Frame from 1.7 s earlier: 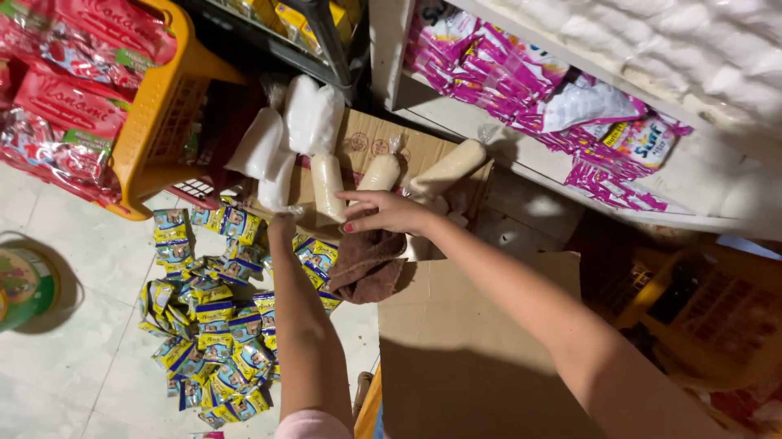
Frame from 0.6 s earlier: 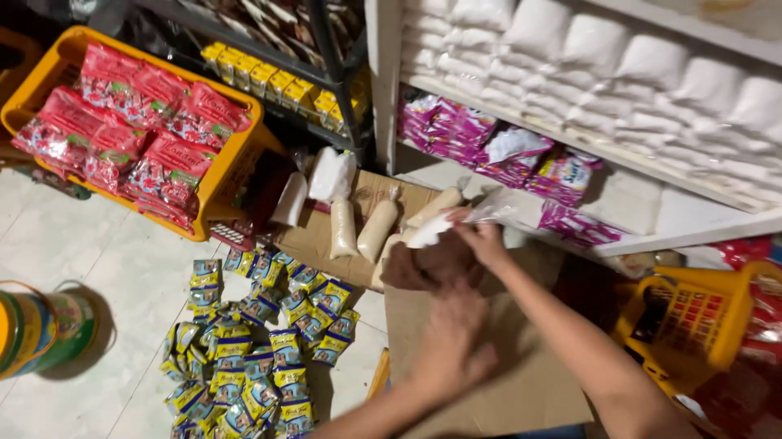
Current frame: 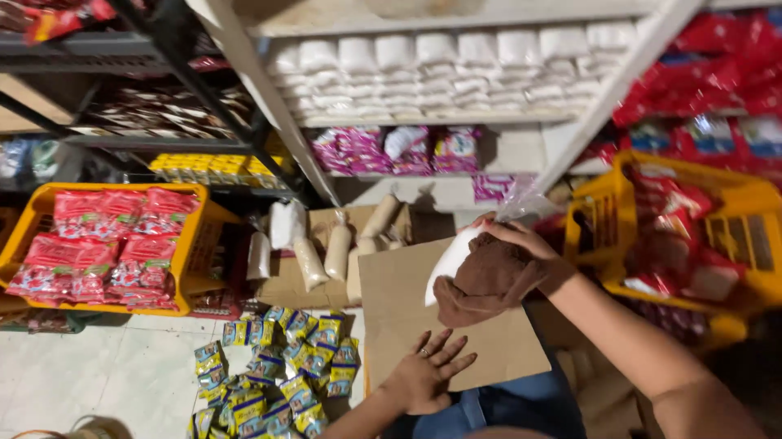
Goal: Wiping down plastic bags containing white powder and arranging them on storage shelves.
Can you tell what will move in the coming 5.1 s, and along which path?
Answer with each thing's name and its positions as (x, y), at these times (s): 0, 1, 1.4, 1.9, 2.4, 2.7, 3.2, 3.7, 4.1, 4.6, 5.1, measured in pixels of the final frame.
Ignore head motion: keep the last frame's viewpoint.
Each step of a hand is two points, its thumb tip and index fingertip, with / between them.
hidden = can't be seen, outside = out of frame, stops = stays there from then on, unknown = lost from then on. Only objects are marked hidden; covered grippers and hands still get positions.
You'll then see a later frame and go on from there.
knotted plastic bag of white powder: (450, 263) (423, 304) (424, 314) (424, 302) (418, 320) (423, 306) (418, 320) (424, 308) (427, 286) stops
brown cloth: (489, 280) (464, 322) (432, 319) (432, 332) (443, 314) (429, 318) (444, 316) (470, 277) (428, 326) stops
left hand: (446, 398)/(469, 354) (409, 302)/(443, 307) (408, 308)/(436, 308) (406, 309)/(435, 308) (405, 301)/(437, 296) (395, 325)/(407, 315) (405, 298)/(443, 300) (424, 304)/(420, 292) (429, 336)/(407, 301) (446, 350)/(386, 304) (443, 347)/(387, 304)
right hand: (488, 226)/(480, 228) (480, 268)/(474, 252) (421, 326)/(415, 312) (417, 336)/(406, 324) (420, 284)/(417, 277) (409, 344)/(397, 329) (413, 292)/(413, 291) (447, 261)/(441, 253) (412, 324)/(410, 305) (415, 331)/(413, 323) (418, 314)/(418, 310)

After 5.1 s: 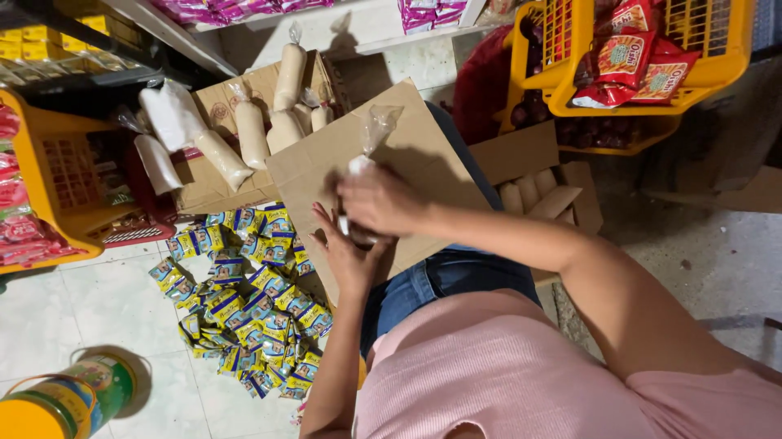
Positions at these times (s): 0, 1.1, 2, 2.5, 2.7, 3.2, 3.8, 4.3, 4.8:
knotted plastic bag of white powder: (356, 183) (367, 225) (376, 216) (406, 200) (403, 212) (387, 196) (388, 186) (376, 186) (390, 199)
brown cloth: (365, 219) (390, 145) (409, 208) (432, 183) (443, 197) (434, 203) (433, 178) (426, 193) (429, 191)
left hand: (390, 238)/(312, 211) (383, 169)/(353, 149) (371, 190)/(377, 175) (400, 195)/(406, 191) (408, 196)/(412, 186) (369, 188)/(393, 192) (379, 174)/(399, 171) (377, 175)/(387, 160) (369, 167)/(380, 167)
right hand: (352, 212)/(352, 207) (399, 117)/(392, 111) (402, 157)/(369, 163) (387, 133)/(374, 139) (394, 168)/(375, 156) (387, 136)/(381, 148) (405, 116)/(389, 116) (390, 141)/(379, 138) (387, 157)/(379, 149)

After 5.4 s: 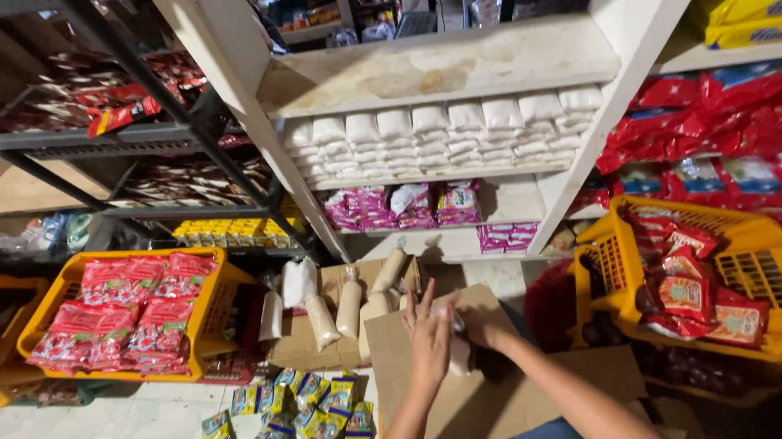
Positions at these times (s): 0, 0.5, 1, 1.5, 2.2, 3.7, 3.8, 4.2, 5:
knotted plastic bag of white powder: (457, 345) (449, 337) (469, 343) (460, 338) (460, 348) (438, 356) (436, 356) (432, 353) (464, 367)
brown cloth: (469, 335) (478, 360) (485, 338) (483, 363) (486, 369) (485, 365) (486, 362) (486, 358) (499, 365)
left hand: (448, 312)/(459, 298) (476, 357)/(438, 316) (455, 325)/(461, 330) (447, 321)/(451, 303) (444, 319)/(449, 300) (424, 345)/(430, 335) (438, 360)/(436, 341) (437, 344)/(433, 337) (453, 347)/(459, 353)
right hand: (452, 306)/(443, 304) (447, 308)/(441, 310) (472, 299)/(459, 297) (456, 317)/(453, 321) (452, 324)/(452, 327) (456, 335)/(444, 332) (453, 328)/(438, 329) (446, 329)/(430, 334) (459, 342)/(442, 346)

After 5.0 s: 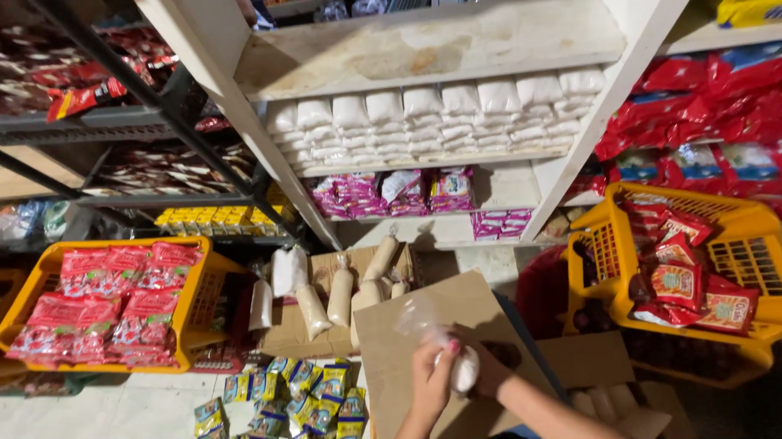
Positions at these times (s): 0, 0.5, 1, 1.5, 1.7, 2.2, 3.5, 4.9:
knotted plastic bag of white powder: (459, 363) (456, 344) (416, 358) (416, 384) (416, 387) (415, 368) (423, 331) (418, 377)
brown cloth: (495, 356) (492, 351) (461, 341) (466, 361) (469, 361) (460, 327) (421, 366) (432, 347)
left hand: (448, 343)/(455, 349) (481, 367)/(446, 316) (416, 347)/(410, 327) (418, 378)/(415, 353) (416, 381)/(411, 354) (382, 336)/(424, 336) (408, 341)/(422, 328) (416, 330)/(441, 326)
right hand: (455, 333)/(437, 338) (461, 326)/(443, 329) (445, 287)/(441, 313) (421, 300)/(426, 293) (428, 300)/(429, 290) (446, 370)/(437, 337) (409, 387)/(412, 369) (429, 358)/(425, 338)

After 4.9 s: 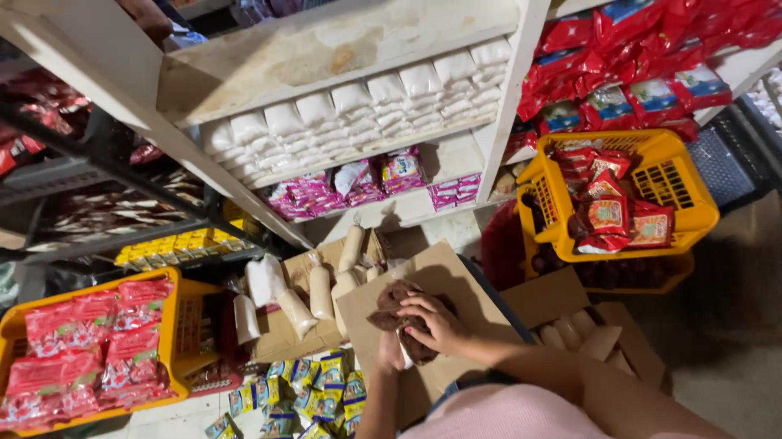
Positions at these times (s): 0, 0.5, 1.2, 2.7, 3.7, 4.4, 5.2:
knotted plastic bag of white powder: (402, 348) (397, 336) (411, 337) (403, 338) (414, 335) (413, 333) (411, 323)
brown cloth: (406, 317) (412, 315) (406, 304) (399, 300) (406, 283) (439, 317) (401, 274)
left hand: (391, 306)/(414, 296) (385, 309)/(411, 299) (383, 309)/(410, 298) (374, 304)/(389, 292) (393, 306)/(416, 308) (397, 303)/(415, 301) (395, 307)/(401, 294)
right hand: (406, 328)/(399, 311) (395, 337)/(401, 292) (404, 306)/(410, 290) (393, 306)/(391, 299) (400, 301)/(409, 287) (390, 297)/(395, 280) (404, 312)/(413, 284)

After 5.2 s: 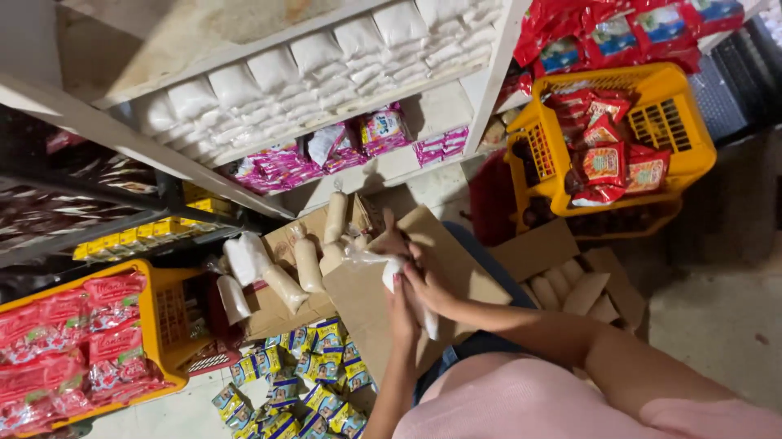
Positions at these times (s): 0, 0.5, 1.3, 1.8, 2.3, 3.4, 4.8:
knotted plastic bag of white powder: (409, 293) (389, 289) (400, 273) (390, 295) (393, 319) (406, 307) (369, 313)
brown cloth: (396, 244) (375, 250) (414, 306) (402, 260) (403, 286) (440, 333) (418, 319)
left hand: (392, 278)/(396, 263) (364, 274)/(366, 253) (400, 292)/(374, 257) (365, 297)/(371, 281) (408, 322)/(409, 312) (400, 302)/(406, 288) (317, 307)/(337, 285)
right hand: (402, 283)/(409, 252) (386, 279)/(382, 247) (406, 240)/(383, 247) (414, 241)/(385, 245) (412, 285)/(397, 284) (431, 302)/(418, 291) (406, 305)/(387, 265)

